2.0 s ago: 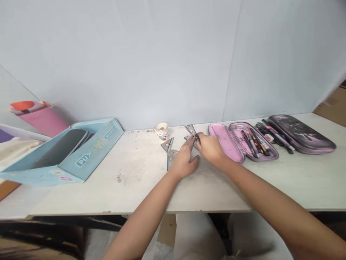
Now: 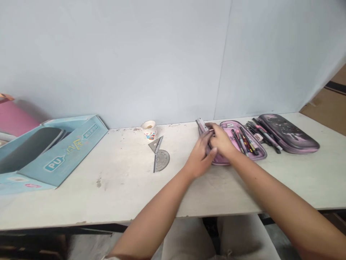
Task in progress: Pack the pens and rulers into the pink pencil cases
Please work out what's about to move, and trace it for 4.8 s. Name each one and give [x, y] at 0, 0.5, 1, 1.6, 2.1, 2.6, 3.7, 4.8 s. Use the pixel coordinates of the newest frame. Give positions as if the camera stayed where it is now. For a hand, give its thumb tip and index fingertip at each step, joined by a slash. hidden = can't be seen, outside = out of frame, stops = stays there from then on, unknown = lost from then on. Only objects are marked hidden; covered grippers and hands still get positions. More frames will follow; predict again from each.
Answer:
clear gray straight ruler: [203, 130] [212, 140] [216, 147] [216, 143] stops
clear gray protractor: [161, 160] [161, 160] [161, 160] [161, 160] [161, 160] [186, 151] [216, 143] [217, 144]
clear gray triangle ruler: [156, 144] [156, 144] [158, 142] [157, 146] [161, 147] [170, 148] [165, 154] [218, 146]
left hand: [215, 148]/[213, 133] [219, 155]/[219, 145] [158, 141]/[163, 139] [155, 147]/[158, 147] [163, 148]/[166, 151] [181, 149]/[184, 149] [161, 157]/[163, 154] [198, 156]/[205, 147]
right hand: [209, 136]/[203, 126] [217, 143]/[212, 137] [213, 137]/[209, 135] [159, 148]/[159, 151] [167, 146]/[170, 148] [187, 154]/[183, 146] [214, 144]/[211, 141] [237, 136]/[234, 135]

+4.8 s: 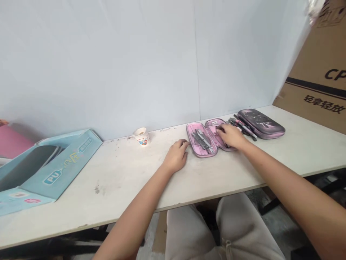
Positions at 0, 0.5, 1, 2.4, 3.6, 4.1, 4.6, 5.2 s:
pink and black pencil case: [212, 137] [201, 147] [195, 142] [192, 143] [191, 141] [206, 144] [207, 134] [180, 137]
left hand: [186, 154]/[192, 145] [195, 165]/[197, 159] [207, 142]/[203, 125] [213, 135]/[199, 132] [163, 150]/[171, 151] [208, 117]/[213, 111] [186, 129]/[194, 128] [167, 165]/[159, 151]
right hand: [218, 132]/[217, 132] [228, 139]/[226, 138] [215, 130]/[208, 130] [218, 127]/[222, 135] [203, 129]/[204, 132] [204, 146]/[207, 115] [221, 136]/[226, 113] [183, 161]/[186, 155]

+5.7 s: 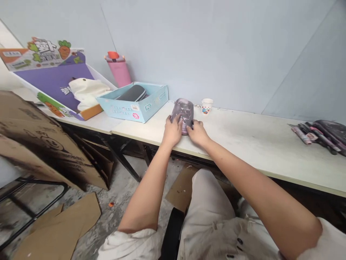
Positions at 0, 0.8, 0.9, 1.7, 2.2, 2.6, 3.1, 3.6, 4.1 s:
pink and black pencil case: [332, 134] [332, 134] [332, 134] [333, 128] [328, 127] [294, 123] [272, 125] [272, 91] [258, 100]
bunch of pens and rulers: [314, 135] [314, 135] [314, 135] [306, 123] [302, 121] [275, 119] [258, 120] [265, 122] [265, 122]
left hand: [181, 120]/[179, 114] [243, 129]/[241, 121] [258, 130]/[255, 123] [330, 127]/[317, 123] [322, 125]/[310, 123] [288, 123]/[279, 120] [265, 123]/[262, 120] [278, 111]/[268, 103] [254, 110]/[254, 100]
right hand: [187, 126]/[190, 121] [280, 129]/[276, 122] [312, 130]/[306, 123] [344, 122]/[341, 121] [335, 121]/[333, 120] [300, 119]/[297, 117] [264, 124]/[273, 119] [270, 115]/[286, 94] [287, 111]/[297, 102]

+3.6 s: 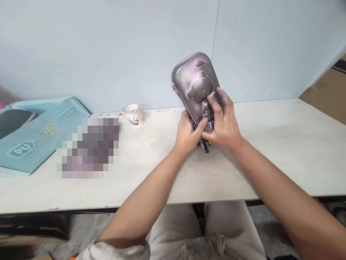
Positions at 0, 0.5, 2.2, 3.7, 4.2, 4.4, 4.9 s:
pink and black pencil case: [197, 90] [189, 103] [217, 100] [189, 106] [191, 105] [222, 106] [262, 122]
left hand: [205, 120]/[196, 108] [184, 119]/[180, 106] [202, 112]/[193, 99] [191, 110]/[182, 109] [191, 110]/[189, 109] [198, 114]/[198, 111] [230, 123]/[226, 110]
right hand: [199, 127]/[206, 98] [214, 119]/[221, 105] [224, 109]/[221, 110] [223, 107]/[220, 110] [224, 108]/[224, 110] [267, 102]/[260, 106] [303, 121]/[296, 121]

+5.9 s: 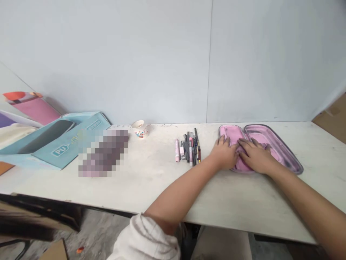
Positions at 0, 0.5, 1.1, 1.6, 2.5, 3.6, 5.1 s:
pink and black pencil case: [257, 148] [247, 144] stops
pale pink highlighter: [177, 150] [171, 150] [164, 150] [167, 152] hidden [168, 154] [175, 152]
small pink eraser: [182, 151] hidden hidden hidden [177, 140] [152, 154] [152, 154]
left hand: [238, 153]/[238, 142] [186, 137]/[184, 131] [166, 140]/[168, 144] [169, 139]/[171, 145] unknown
right hand: [240, 150]/[236, 141] [228, 143]/[226, 139] [157, 160]/[161, 153] [161, 158]/[163, 155] [181, 137]/[181, 132] [196, 147]/[197, 141] [203, 153]/[196, 150]

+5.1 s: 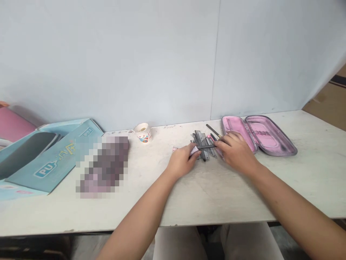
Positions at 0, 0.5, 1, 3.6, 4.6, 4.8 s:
pale pink highlighter: [190, 150] [201, 150] [169, 139] [192, 146] [172, 150] [173, 147]
left hand: [201, 153]/[200, 150] [206, 155]/[206, 142] [169, 132]/[166, 134] [197, 144]/[198, 144] [161, 134]/[174, 140] [162, 134]/[175, 140]
right hand: [222, 147]/[212, 146] [209, 147]/[209, 142] [229, 138]/[227, 137] [198, 141]/[193, 145] [190, 149]/[184, 159] [190, 149]/[185, 158]

